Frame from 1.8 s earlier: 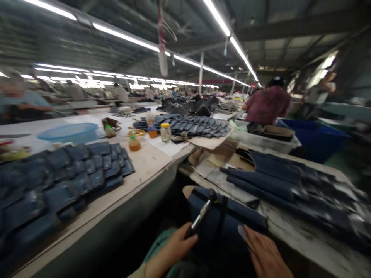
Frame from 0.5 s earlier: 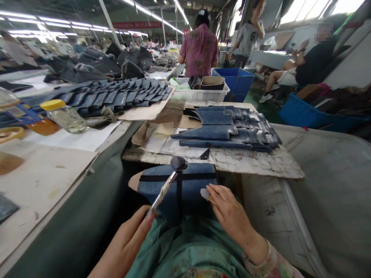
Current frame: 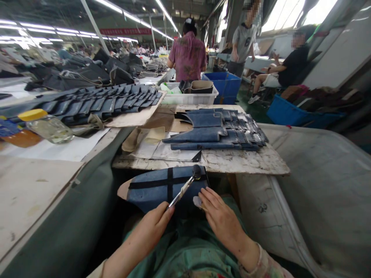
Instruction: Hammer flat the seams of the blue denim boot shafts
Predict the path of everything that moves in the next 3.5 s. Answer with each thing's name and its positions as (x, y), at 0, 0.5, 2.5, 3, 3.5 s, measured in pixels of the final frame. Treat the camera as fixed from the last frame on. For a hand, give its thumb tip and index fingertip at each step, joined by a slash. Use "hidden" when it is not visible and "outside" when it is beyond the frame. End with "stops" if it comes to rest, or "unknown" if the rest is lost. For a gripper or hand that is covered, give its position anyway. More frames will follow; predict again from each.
small mallet with metal shaft and black grip: (181, 193) (133, 203) hidden (146, 157) (146, 157)
blue denim boot shaft: (168, 189) (171, 193) hidden outside (298, 219)
left hand: (173, 209)/(171, 219) (127, 229)/(130, 238) unknown

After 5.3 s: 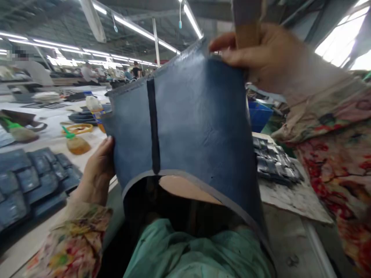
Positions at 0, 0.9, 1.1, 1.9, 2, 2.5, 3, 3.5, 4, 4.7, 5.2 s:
blue denim boot shaft: (183, 127) (202, 195) (197, 204) (190, 194) (189, 194) (193, 193) (193, 191) (188, 188) (200, 201) (200, 205) (200, 205)
flat metal scraper tool: (248, 22) (227, 165) (233, 187) (236, 209) (237, 209) (245, 198) (234, 187) (222, 188) (203, 184) (205, 187) (205, 187)
left hand: (116, 138)/(123, 136) (165, 186)/(173, 185) unknown
right hand: (214, 72)/(204, 63) (232, 168)/(230, 172) (238, 190)/(232, 190) (239, 213)/(231, 198) (239, 213)/(231, 198) (247, 200)/(240, 191) (240, 194)/(234, 186) (226, 194)/(221, 187) (206, 190)/(201, 184) (208, 192)/(203, 186) (208, 192)/(202, 188)

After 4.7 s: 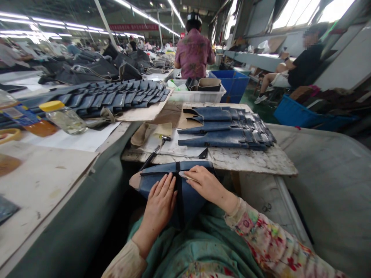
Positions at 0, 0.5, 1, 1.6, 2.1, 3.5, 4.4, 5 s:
small mallet with metal shaft and black grip: (155, 152) (155, 152) (155, 152) (155, 152) (155, 152) (155, 152) (155, 152) (142, 154)
blue denim boot shaft: (181, 196) (181, 196) (182, 197) (179, 193) (179, 193) (170, 200) (177, 190) (178, 188)
flat metal scraper tool: (185, 175) (185, 175) (186, 175) (181, 175) (181, 172) (150, 174) (184, 169) (207, 168)
left hand: (175, 192)/(177, 179) (175, 182)/(178, 174) (175, 176)/(178, 175) (170, 184)/(179, 177) (173, 184)/(179, 177) (145, 186)/(148, 177) (144, 184)/(146, 176) unknown
right hand: (189, 180)/(183, 175) (189, 180)/(182, 176) (188, 178)/(182, 176) (185, 179)/(181, 175) (188, 176)/(182, 171) (155, 179)/(149, 178) (190, 174)/(182, 171) (213, 174)/(205, 169)

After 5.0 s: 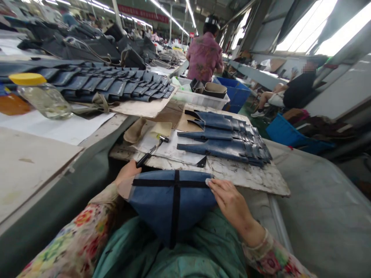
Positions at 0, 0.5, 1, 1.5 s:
small mallet with metal shaft and black grip: (138, 156) (117, 159) (149, 212) (149, 204)
flat metal scraper tool: (209, 183) (210, 184) (210, 197) (211, 195)
right hand: (216, 191)/(207, 184) (214, 193)/(207, 184) (216, 207)/(208, 196) (217, 207)/(208, 196)

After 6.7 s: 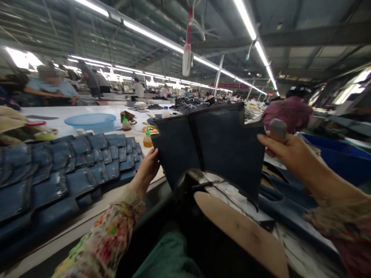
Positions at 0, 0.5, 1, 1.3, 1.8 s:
blue denim boot shaft: (209, 147) (226, 167) (251, 225) (241, 241) (244, 239)
flat metal scraper tool: (277, 131) (286, 149) (295, 202) (313, 247) (297, 240)
left hand: (160, 149)/(161, 146) (178, 167)/(181, 168) (195, 187)/(199, 192) (192, 182)/(196, 181) (248, 197)/(241, 207)
right hand: (258, 139)/(268, 149) (268, 157)/(275, 163) (288, 208)/(300, 218) (311, 252)/(312, 258) (297, 243)/(287, 235)

